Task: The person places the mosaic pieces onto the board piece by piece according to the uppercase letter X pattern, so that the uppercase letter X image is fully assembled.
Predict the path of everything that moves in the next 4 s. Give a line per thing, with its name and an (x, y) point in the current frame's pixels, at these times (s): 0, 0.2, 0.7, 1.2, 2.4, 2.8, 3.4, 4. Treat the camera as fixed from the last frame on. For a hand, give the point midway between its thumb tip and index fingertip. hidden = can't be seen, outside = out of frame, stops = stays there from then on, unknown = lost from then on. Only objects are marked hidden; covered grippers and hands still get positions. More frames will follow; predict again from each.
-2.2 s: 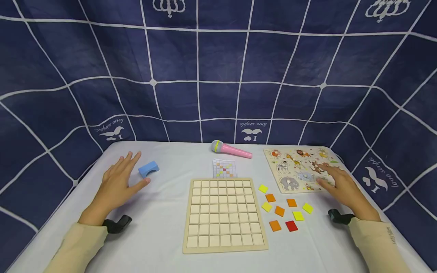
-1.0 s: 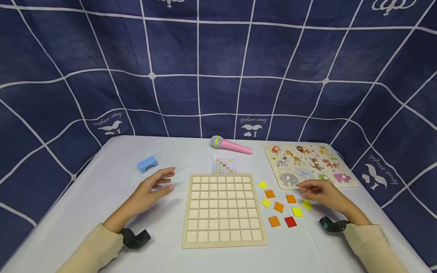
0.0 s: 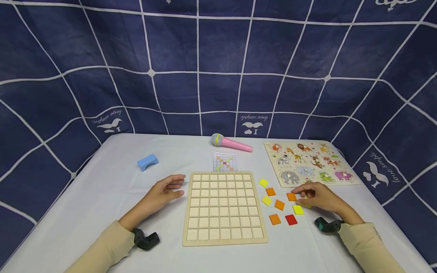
orange square tile: (292, 197) (292, 197) (291, 198) (291, 197) (273, 193) (266, 191) (253, 187) (239, 184)
left hand: (181, 186) (183, 190) (186, 200) stops
right hand: (295, 200) (294, 200) (295, 201) (294, 201) (276, 197) (268, 195) (255, 191) (240, 186)

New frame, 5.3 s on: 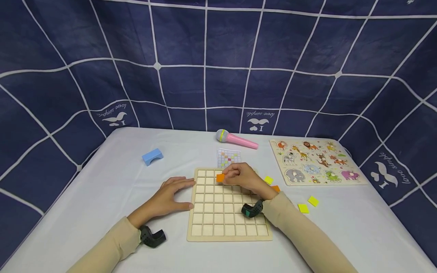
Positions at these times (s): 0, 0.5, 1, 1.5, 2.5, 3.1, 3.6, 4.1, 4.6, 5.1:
orange square tile: (221, 178) (214, 179) (211, 180) stops
right hand: (220, 181) (213, 182) (210, 184) (210, 183) (232, 181) (257, 174) (268, 176) (269, 180) (270, 181) (264, 177)

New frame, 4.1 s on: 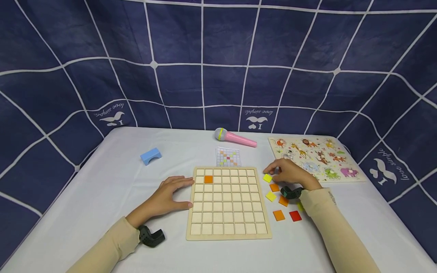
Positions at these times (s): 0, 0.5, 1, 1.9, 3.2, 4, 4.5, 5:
yellow square tile: (268, 178) (268, 176) (262, 172) (247, 175) (244, 179) stops
right hand: (268, 179) (269, 179) (263, 175) (248, 178) (244, 182) (256, 184) (269, 190) (274, 190)

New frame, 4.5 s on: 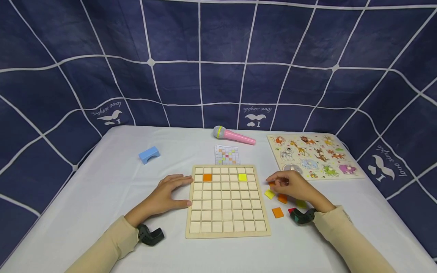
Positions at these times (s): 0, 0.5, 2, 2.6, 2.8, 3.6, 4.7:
orange square tile: (272, 185) (273, 185) (261, 180) (250, 180) (246, 181) (233, 183) (216, 185)
right hand: (268, 188) (273, 188) (262, 184) (250, 183) (246, 184) (232, 187) (215, 189)

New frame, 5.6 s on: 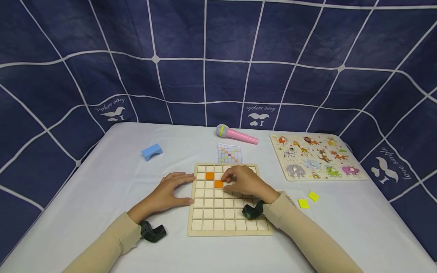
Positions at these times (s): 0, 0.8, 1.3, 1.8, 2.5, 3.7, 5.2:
yellow square tile: (272, 194) (272, 194) (272, 194) (272, 194) (272, 193) (267, 189) (243, 182)
right hand: (220, 188) (244, 189) (259, 190) (271, 191) (272, 195) (268, 193) (243, 186)

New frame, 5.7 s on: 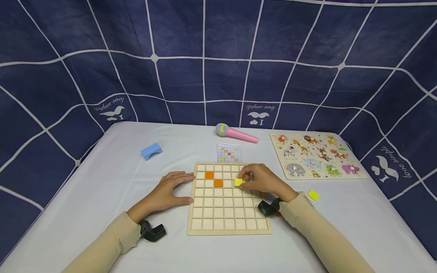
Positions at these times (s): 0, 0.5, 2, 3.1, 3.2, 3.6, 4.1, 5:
red square tile: (294, 209) (294, 209) (294, 209) (294, 209) (294, 209) (288, 204) (277, 200) (258, 192)
right hand: (239, 186) (237, 187) (280, 195) (296, 213) (296, 213) (290, 208) (279, 205) (259, 197)

